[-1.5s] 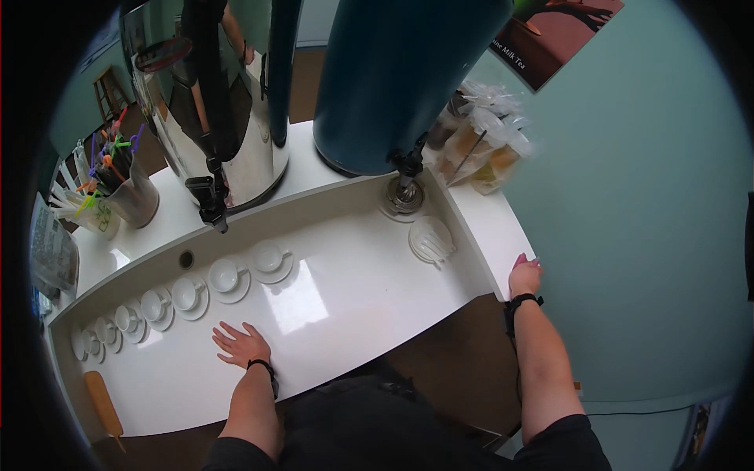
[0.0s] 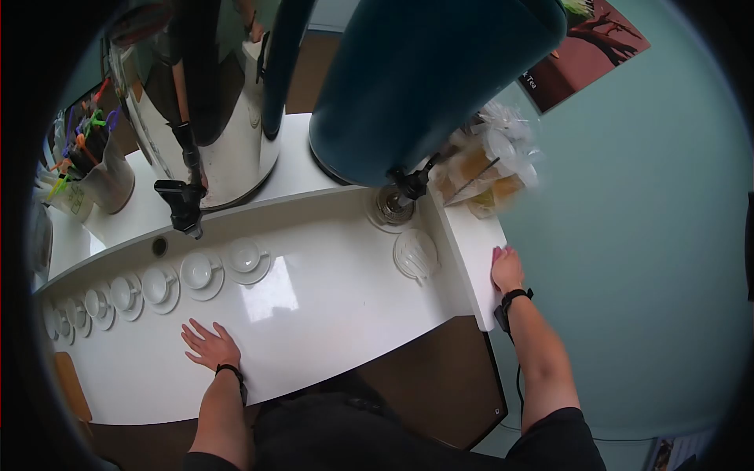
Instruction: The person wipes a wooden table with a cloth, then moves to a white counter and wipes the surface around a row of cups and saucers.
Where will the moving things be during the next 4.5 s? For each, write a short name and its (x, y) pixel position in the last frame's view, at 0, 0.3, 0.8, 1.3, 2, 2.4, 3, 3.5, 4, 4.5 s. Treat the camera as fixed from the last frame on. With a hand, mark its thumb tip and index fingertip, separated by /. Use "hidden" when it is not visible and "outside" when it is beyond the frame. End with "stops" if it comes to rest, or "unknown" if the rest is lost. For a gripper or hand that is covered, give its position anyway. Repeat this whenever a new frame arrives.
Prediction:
pink and grey cloth: (501, 256) (476, 290) (482, 291) (479, 288) (480, 288) (480, 287) (480, 287) (480, 286) (476, 295) (348, 299)
right hand: (502, 252)/(506, 253) (478, 283)/(485, 275) (482, 286)/(491, 282) (467, 292)/(489, 283) (467, 291)/(490, 283) unknown

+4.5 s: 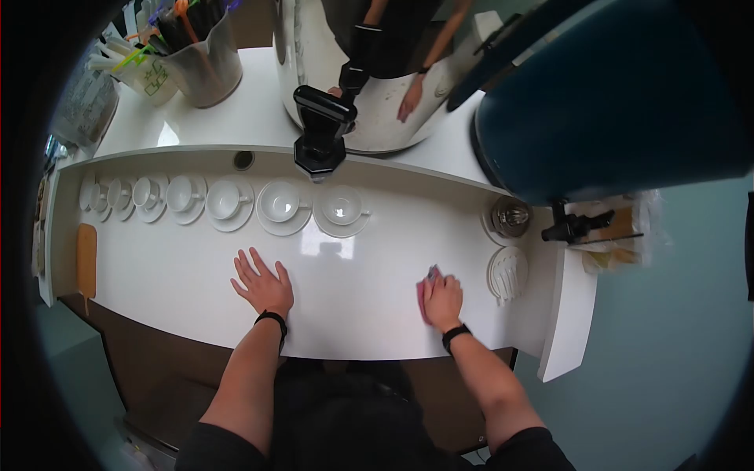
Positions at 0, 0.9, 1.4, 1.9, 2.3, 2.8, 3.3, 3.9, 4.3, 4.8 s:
pink and grey cloth: (429, 291) (426, 334) (451, 340) (408, 325) (490, 337) (459, 324) (458, 215) (368, 313) (462, 371) (550, 354)
right hand: (425, 281)/(436, 281) (423, 334)/(436, 329) (454, 333)/(465, 330) (404, 330)/(409, 315) (494, 333)/(501, 326) (458, 328)/(466, 315) (455, 204)/(459, 186) (371, 320)/(372, 310) (465, 374)/(469, 367) (548, 354)/(557, 350)

